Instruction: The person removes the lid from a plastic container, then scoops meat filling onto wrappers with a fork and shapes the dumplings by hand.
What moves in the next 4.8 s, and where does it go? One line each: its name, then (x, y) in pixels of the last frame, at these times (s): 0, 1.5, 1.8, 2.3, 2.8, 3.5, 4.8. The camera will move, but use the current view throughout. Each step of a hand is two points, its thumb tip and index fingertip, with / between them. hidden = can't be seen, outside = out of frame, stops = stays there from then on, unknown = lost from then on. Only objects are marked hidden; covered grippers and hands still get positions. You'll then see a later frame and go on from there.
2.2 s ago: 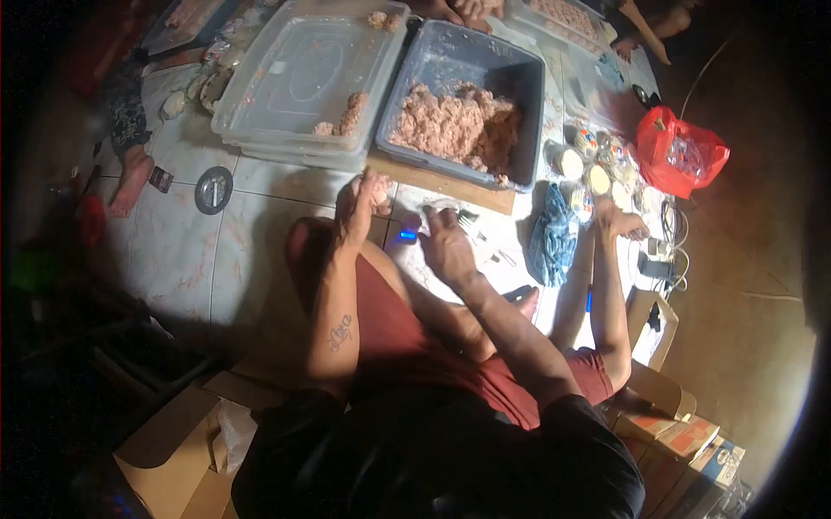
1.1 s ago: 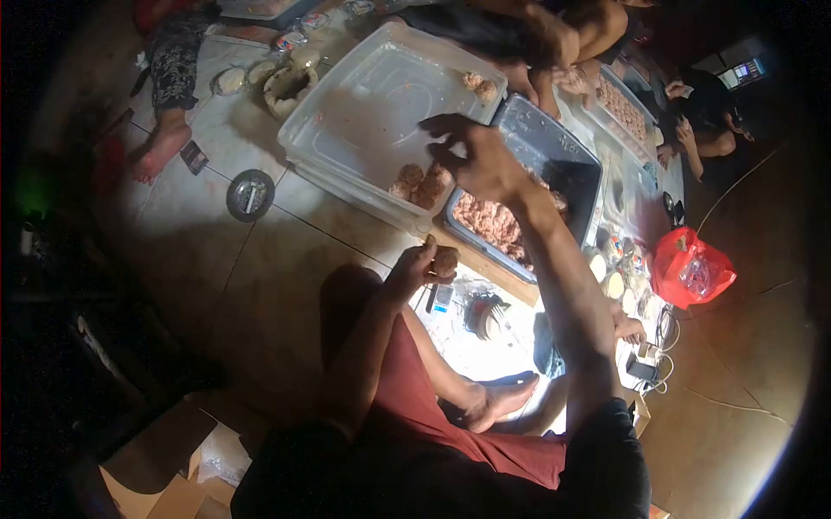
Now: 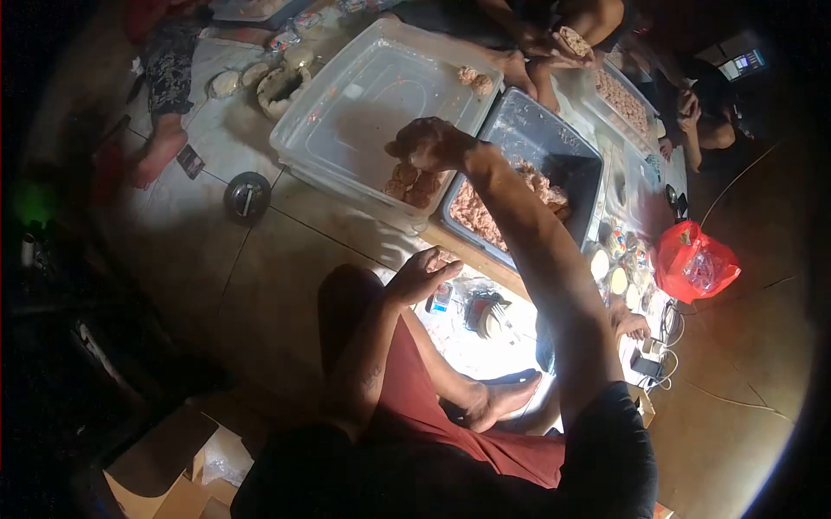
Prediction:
metal fork: hidden (585, 359) (586, 358) (551, 301) (580, 298) hidden (572, 314)
dumpling wrapper with meat filling: hidden hidden hidden hidden (527, 322) (495, 290) (556, 290)
left hand: (460, 264)/(457, 262) (529, 345)/(534, 329) (525, 338)/(523, 330) (524, 341)/(526, 328) (536, 315)/(526, 310) (510, 265)/(500, 272) (511, 255)/(562, 263)
right hand: (397, 158)/(395, 152) (574, 378)/(571, 380) (573, 380)/(572, 385) (558, 319)/(554, 322) (583, 321)/(579, 319) (535, 232)/(534, 229) (570, 327)/(569, 317)

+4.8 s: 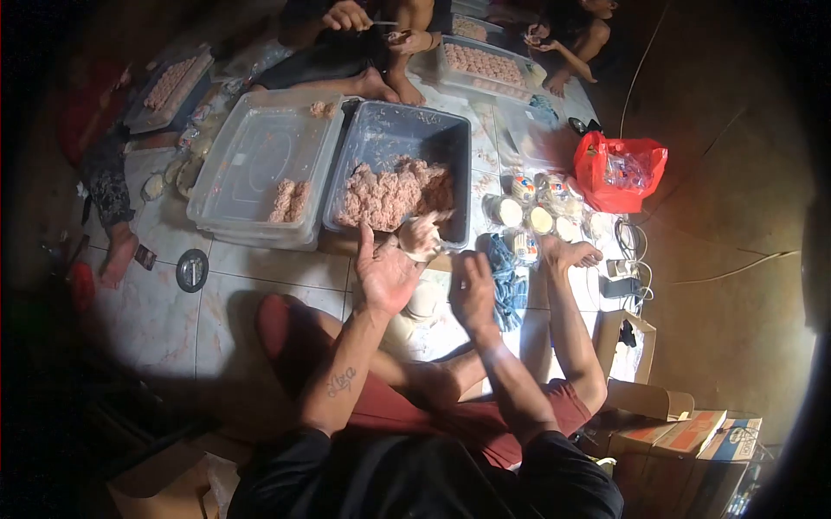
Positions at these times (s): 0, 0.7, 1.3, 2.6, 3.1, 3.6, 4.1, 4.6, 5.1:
metal fork: (448, 252) (424, 298) (433, 304) (468, 307) (466, 320) (438, 329) (441, 332) (445, 325) (451, 326)
dumpling wrapper with meat filling: (419, 237) (411, 281) (398, 297) (423, 308) (413, 306) (428, 311) (435, 318) (434, 309) (420, 293)
left hand: (359, 223)/(418, 214) (361, 249)/(427, 251) (360, 266)/(416, 262) (445, 324)/(433, 305) (448, 322)/(429, 300) (451, 333)/(447, 306) (463, 339)/(453, 319) (459, 334)/(443, 309) (445, 311)/(427, 289)
right hand: (465, 268)/(457, 259) (458, 314)/(443, 305) (458, 330)/(449, 317) (477, 322)/(473, 315) (473, 339)/(467, 329) (438, 346)/(434, 337) (446, 345)/(441, 336) (447, 343)/(443, 331) (481, 356)/(475, 345)

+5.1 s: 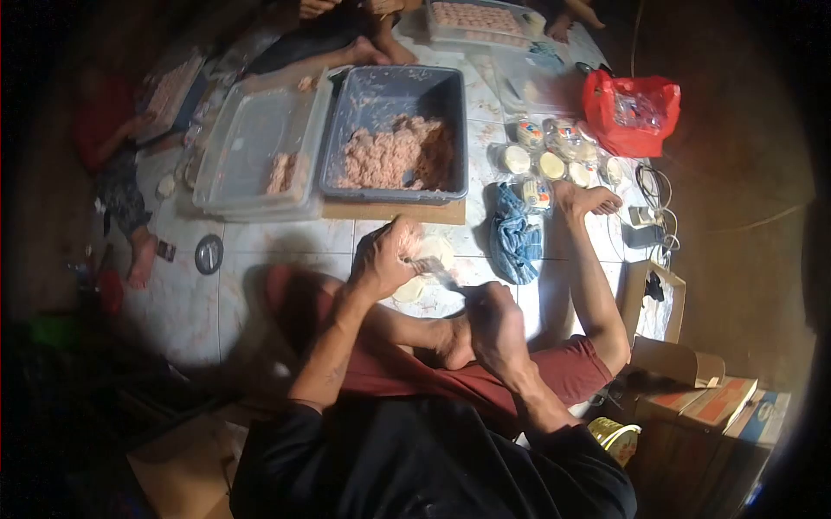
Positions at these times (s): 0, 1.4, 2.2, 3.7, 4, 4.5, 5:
metal fork: (444, 276) (459, 269) (457, 274) (462, 271) (466, 273) (467, 271) (468, 246)
dumpling wrapper with meat filling: (410, 244) (357, 245) (368, 251) stops
left hand: (438, 261)/(417, 239) (370, 255)/(359, 239) (370, 261)/(373, 242) (364, 261)/(374, 239) (367, 263)/(369, 244) (367, 266)/(378, 239) (329, 240)/(412, 214)
right hand: (479, 307)/(472, 296) (482, 294)/(484, 289) (480, 298)/(481, 293) (482, 293)/(487, 289) (485, 294)/(489, 290) (486, 292)/(490, 290) (451, 288)/(452, 283)

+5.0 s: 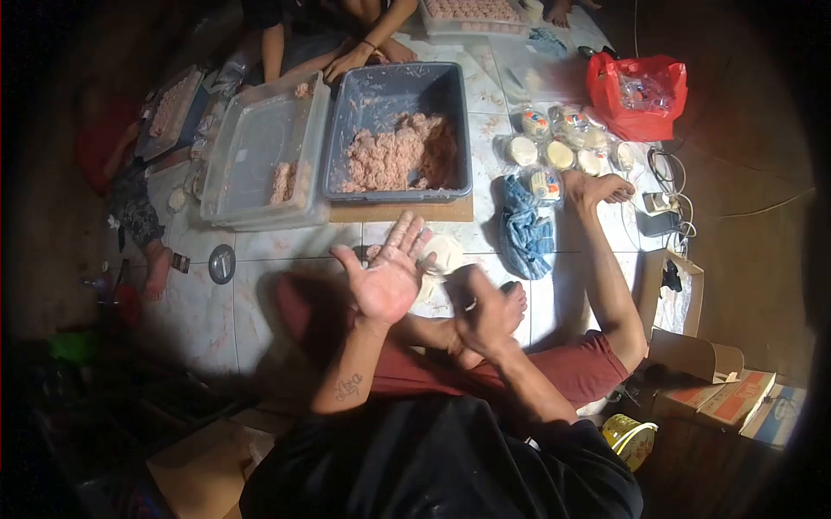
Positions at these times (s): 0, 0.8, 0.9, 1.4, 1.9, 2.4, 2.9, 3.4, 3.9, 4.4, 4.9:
metal fork: (474, 245) (474, 210) (492, 264) hidden hidden hidden hidden hidden (427, 210) (435, 245) (440, 242)
dumpling wrapper with meat filling: hidden hidden hidden hidden (400, 230) (393, 215) (396, 214) (409, 227) (400, 196) (401, 239) (409, 251)
left hand: (328, 248)/(413, 216) (444, 279)/(447, 251) (437, 285)/(445, 253) (419, 292)/(415, 284) (405, 230)/(415, 232) (386, 191)/(392, 201) (389, 190)/(395, 201) (401, 222)/(413, 220) (331, 198)/(401, 176) (354, 222)/(404, 209) (363, 219)/(426, 223)
right hand: (455, 290)/(455, 285) (488, 232)/(487, 223) (505, 274)/(502, 273) (494, 222)/(493, 221) (409, 138)/(404, 134) (406, 132)/(397, 129) (410, 160)/(410, 158) (428, 156)/(429, 152) (440, 224)/(433, 207) (475, 265)/(460, 248) (471, 257)/(460, 242)

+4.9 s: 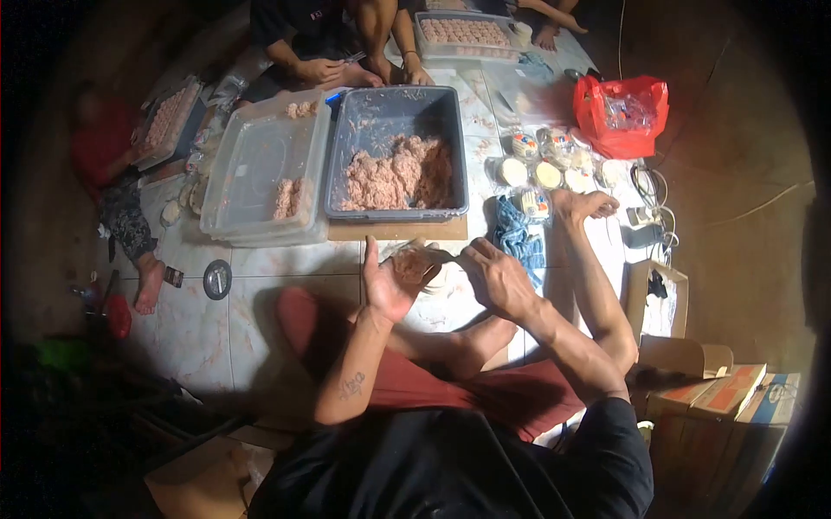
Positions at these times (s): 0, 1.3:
metal fork: (444, 257) (461, 287)
dumpling wrapper with meat filling: (413, 266) (437, 270)
left hand: (369, 236)/(429, 240) (467, 292)/(452, 266)
right hand: (473, 270)/(463, 257) (472, 299)/(465, 285)

